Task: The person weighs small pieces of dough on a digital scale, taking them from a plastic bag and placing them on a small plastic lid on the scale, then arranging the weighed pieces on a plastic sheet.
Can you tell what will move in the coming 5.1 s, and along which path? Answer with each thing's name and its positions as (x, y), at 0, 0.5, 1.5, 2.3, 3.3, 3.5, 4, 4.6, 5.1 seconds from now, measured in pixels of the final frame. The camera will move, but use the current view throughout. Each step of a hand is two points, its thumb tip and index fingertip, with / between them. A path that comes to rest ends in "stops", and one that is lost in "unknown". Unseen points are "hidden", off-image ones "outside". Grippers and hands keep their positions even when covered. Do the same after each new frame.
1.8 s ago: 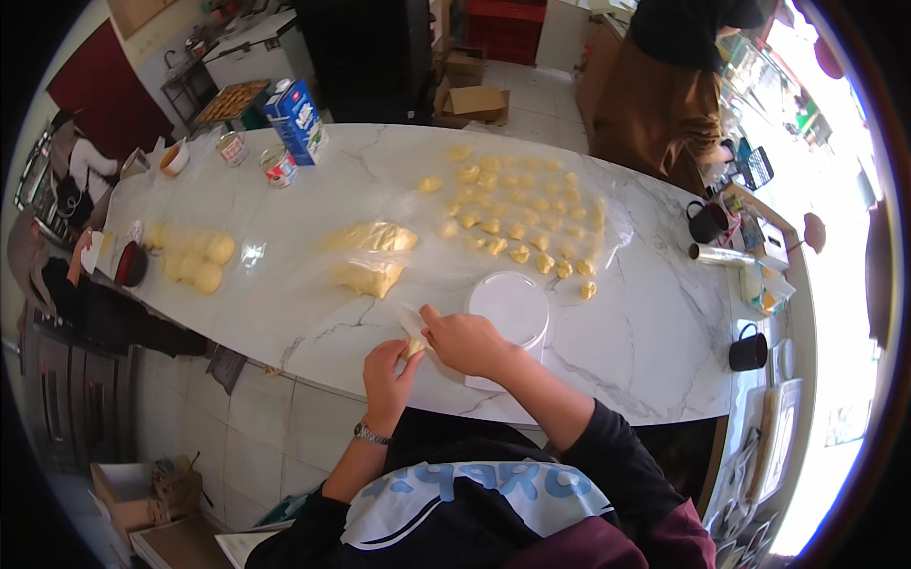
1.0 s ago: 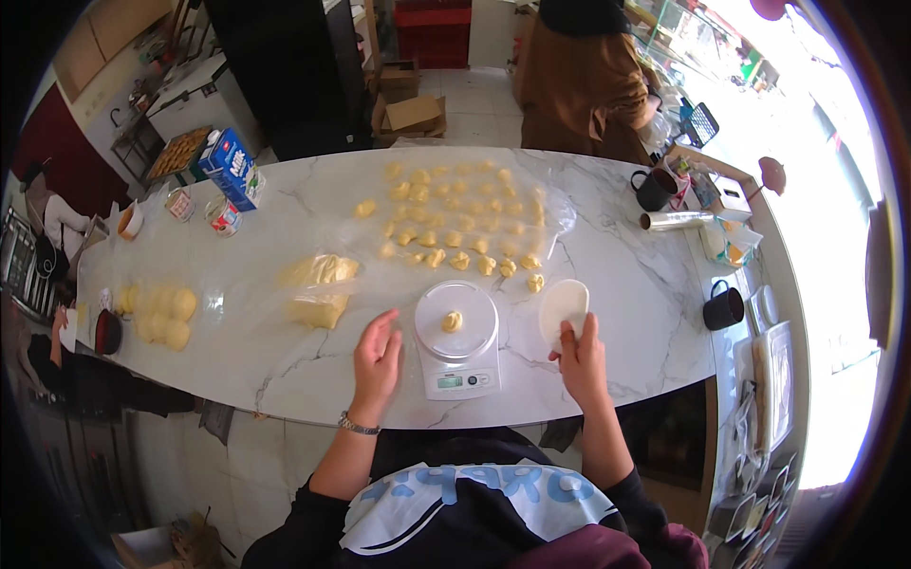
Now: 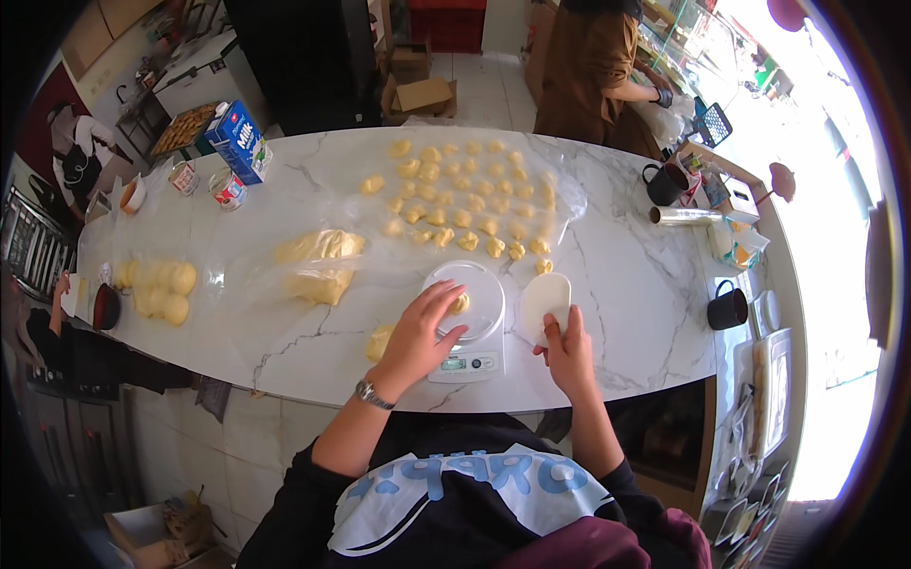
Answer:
white plastic dough scraper: (545, 306) (560, 294) (553, 318) (456, 305) (594, 306) (591, 305) (603, 251) (492, 148) (560, 150)
clear plastic sheet: (477, 189) (477, 189) (477, 189) (477, 189) (477, 189) (477, 189) (477, 189) (477, 130) (495, 141)
small yellow dough piece: (460, 303) (460, 307) (521, 271) stops
left hand: (465, 329)/(464, 289) (462, 324)/(465, 300) (384, 354)/(352, 331) (406, 336)/(402, 321) (396, 356)/(375, 333) (402, 359)/(377, 331) (455, 330)/(456, 311) (543, 204)/(543, 195) (537, 233)/(544, 221)
right hand: (548, 317)/(554, 318) (562, 306)/(565, 310) (553, 338)/(555, 338) (462, 329)/(474, 321) (592, 313)/(590, 319) (590, 312)/(587, 320) (607, 255)/(597, 257) (502, 172)/(505, 170) (560, 159)/(551, 165)

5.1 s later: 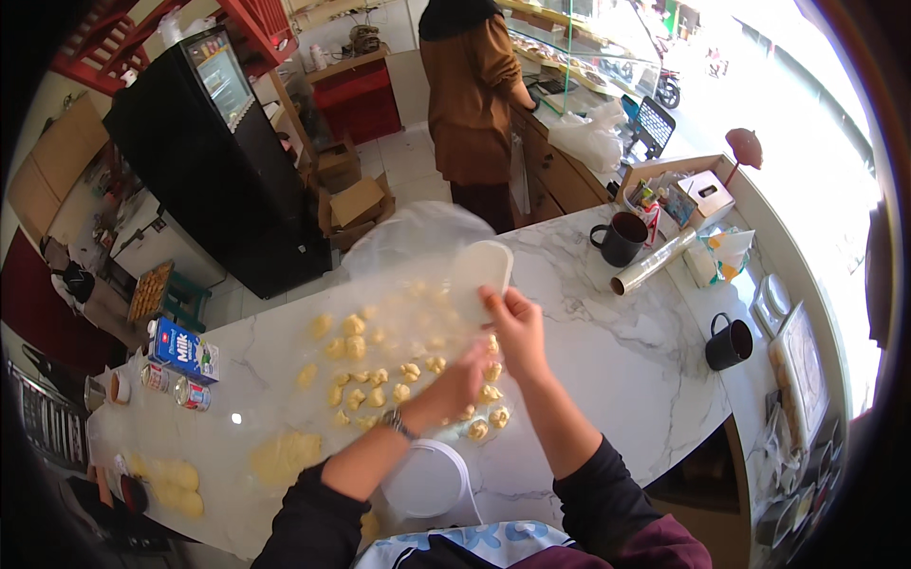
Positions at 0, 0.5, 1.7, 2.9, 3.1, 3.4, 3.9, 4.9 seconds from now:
white plastic dough scraper: (481, 279) (515, 307) (424, 472) (467, 446) (474, 443) (501, 429) (570, 349) (512, 297)
clear plastic sheet: (413, 284) (412, 345) (403, 354) (403, 354) (403, 354) (403, 354) (403, 354) (427, 297)
small yellow dough piece: hidden hidden (382, 507) (411, 491) (411, 491) (411, 491) (422, 485) hidden
left hand: (487, 373)/(492, 352) (363, 517)/(347, 505) (382, 513)/(375, 490) (392, 525)/(383, 507) (382, 525)/(371, 519) (390, 518)/(375, 514) (431, 481)/(429, 469) (404, 290)/(398, 270)
right hand: (482, 294)/(477, 299) (522, 308)/(517, 309) (433, 491)/(448, 484) (474, 459)/(475, 459) (480, 455)/(485, 458) (508, 442)/(510, 445) (575, 354)/(572, 346) (518, 307)/(506, 302)

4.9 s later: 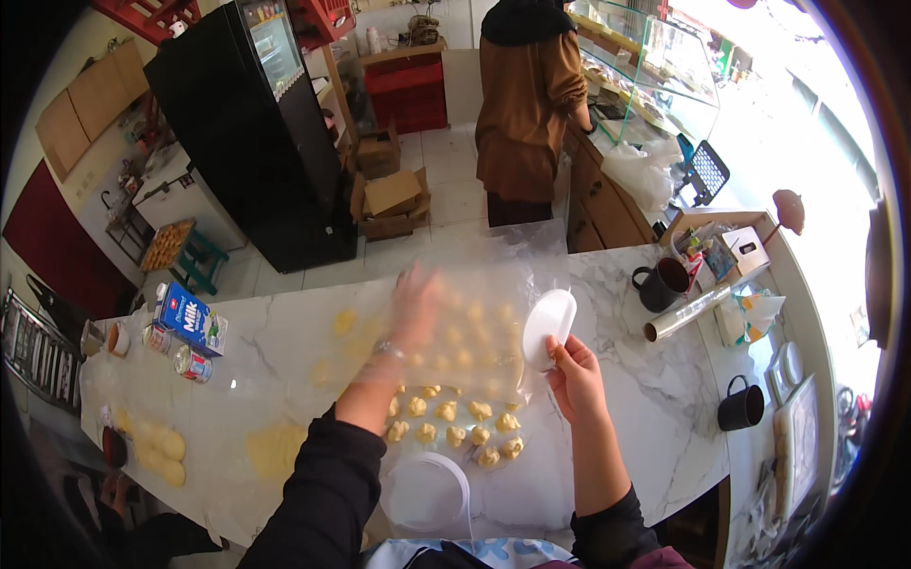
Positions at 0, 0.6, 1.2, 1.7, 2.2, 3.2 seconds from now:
white plastic dough scraper: (548, 327) (554, 371) (357, 500) (556, 466) (552, 472) (376, 527)
clear plastic sheet: (463, 313) (436, 364) stops
yellow dough chunk: (353, 543) (353, 543) (368, 526) (412, 482) (411, 485) (331, 520)
left hand: (432, 296)/(430, 274) (375, 525)/(345, 511) (372, 526)/(359, 516) (372, 513)/(364, 493) (402, 496)/(392, 485) (332, 519)/(333, 514)
right hand: (553, 339)/(541, 330) (554, 383)/(555, 378) (370, 510)/(383, 502) (559, 473)/(559, 474) (551, 480)/(549, 480) (398, 544)/(404, 537)

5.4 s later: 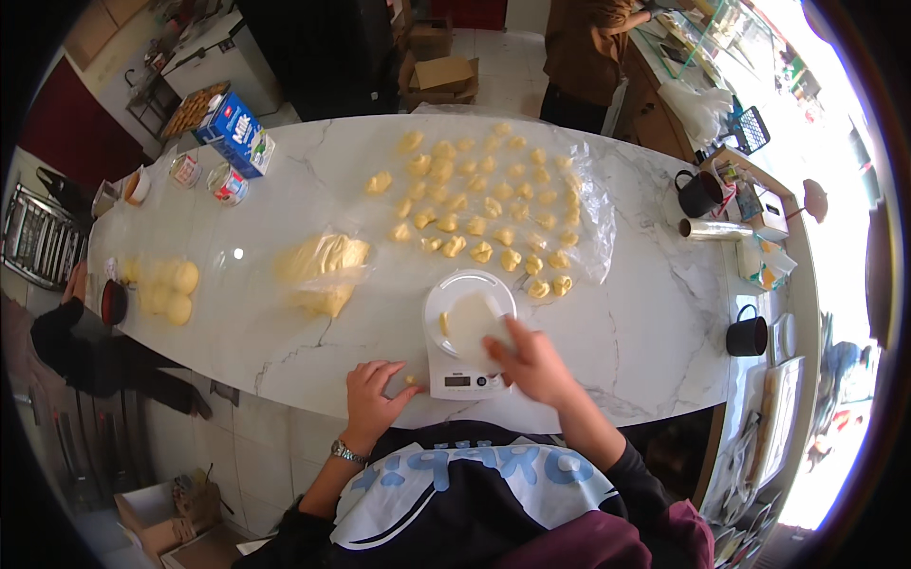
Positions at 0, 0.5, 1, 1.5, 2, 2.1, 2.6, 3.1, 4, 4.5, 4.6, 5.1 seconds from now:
white plastic dough scraper: (473, 324) (428, 358) (585, 334) (610, 321) (624, 259) (618, 226) (530, 202) (513, 252) (641, 187) (381, 306) (374, 318) (367, 343)
clear plastic sheet: (501, 195) (501, 195) (501, 195) (501, 195) (501, 195) (501, 195) (473, 210) (476, 210) (493, 192) stops
clear plastic bag: (303, 270) (303, 270) (303, 270) (303, 270) (303, 270) (303, 270) (303, 270) (303, 270) (303, 270) (326, 256) (320, 263) (332, 264)
yellow dough chunk: (446, 323) (446, 323) (446, 323) (446, 323) (446, 323) (457, 324) (451, 92) (476, 131) hidden hidden hidden hidden
left hand: (416, 385)/(401, 370) (385, 363)/(380, 360) (418, 333)/(416, 311) (349, 316)/(341, 316) (436, 342)/(431, 323) (454, 339)/(458, 320) (442, 104)/(439, 93) (479, 140)/(481, 127) (283, 304)/(288, 310) (296, 267)/(279, 238) (299, 300)/(275, 272) (288, 274)/(293, 287)
right hand: (490, 344)/(495, 336) (439, 377)/(453, 369) (586, 346)/(582, 353) (612, 330)/(603, 336) (630, 260)/(624, 255) (623, 228)/(616, 226) (544, 213)/(532, 209) (533, 263)/(528, 255) (642, 197)/(634, 190) (401, 304)/(401, 289) (393, 317)/(399, 306) (378, 341)/(388, 326)

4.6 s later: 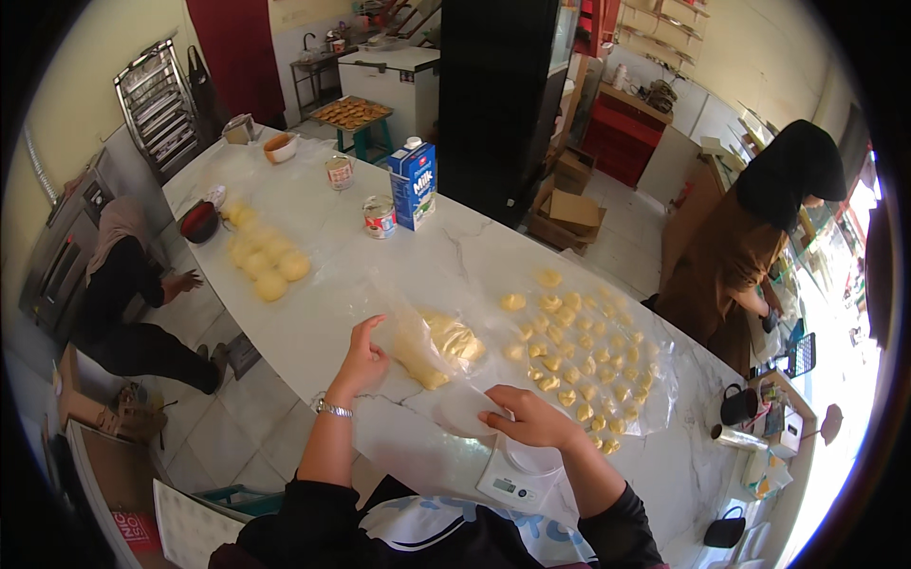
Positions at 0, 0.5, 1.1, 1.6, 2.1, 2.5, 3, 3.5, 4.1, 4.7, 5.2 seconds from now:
white plastic dough scraper: (465, 410) (444, 424) (439, 319) (426, 336) (415, 350) (425, 356) (449, 368) (515, 391) (611, 417) (678, 499) (652, 478)
clear plastic bag: (424, 336) (428, 339) (439, 272) (444, 285) (444, 285) (444, 285) (444, 285) (444, 285) (444, 285) (452, 328) (433, 324)
long yellow dough strip: hidden hidden hidden (410, 368) (423, 374) (429, 385) (448, 391) (433, 441) (445, 455) stops
left hand: (389, 355)/(381, 319) (389, 327)/(387, 339) (404, 348)/(393, 333) (423, 377)/(412, 357) (437, 389)/(419, 372) (442, 396)/(431, 374) (450, 402)/(442, 380) (443, 454)/(436, 438) (517, 410)/(515, 364) (435, 385)/(396, 340) (473, 355)/(486, 333)
right hand: (485, 417)/(488, 409) (458, 428)/(466, 419) (445, 329)/(451, 317) (412, 359)/(412, 339) (431, 365)/(426, 353) (446, 377)/(435, 359) (464, 379)/(459, 364) (455, 390)/(448, 382) (611, 432)/(620, 426) (671, 509)/(674, 504) (646, 489)/(649, 487)

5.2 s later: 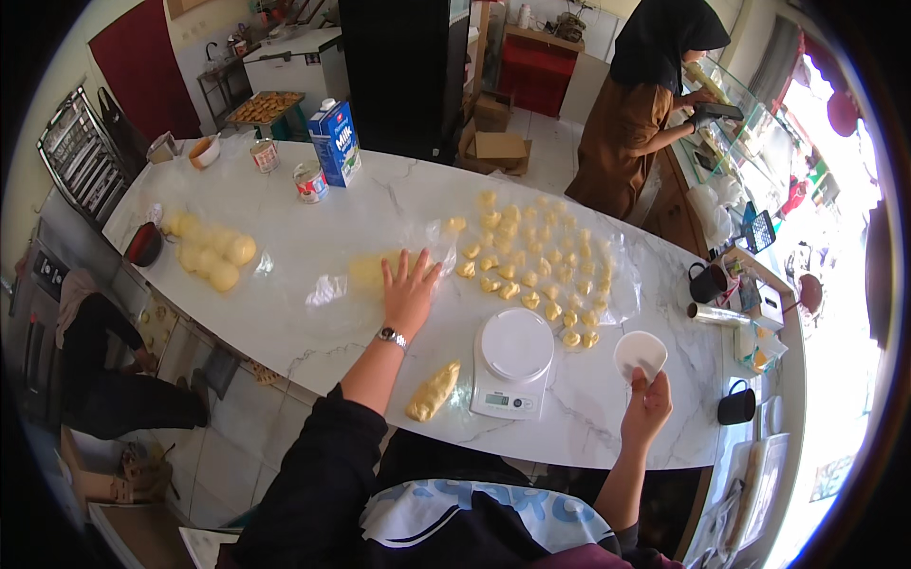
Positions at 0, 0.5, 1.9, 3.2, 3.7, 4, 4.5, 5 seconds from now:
white plastic dough scraper: (641, 357) (656, 380) (455, 379) (584, 363) (582, 363) (591, 374) (599, 374) (431, 356)
long yellow dough strip: (433, 391) (438, 386) (429, 367) (382, 336) (422, 347) stops
small yellow dough piece: hidden hidden (435, 407) (506, 340) stops
left hand: (430, 288)/(436, 264) (441, 399)/(442, 368) (444, 409)/(432, 398) (377, 341)/(379, 332) (402, 363)/(408, 327) (413, 375)/(388, 335) (427, 383)/(403, 353) (400, 387)/(395, 383)
right hand: (639, 369)/(641, 367) (652, 393)/(656, 388) (464, 401)/(477, 385) (580, 373)/(581, 373) (580, 374)/(581, 374) (591, 381)/(588, 381) (598, 383)/(594, 383) (450, 378)/(458, 363)

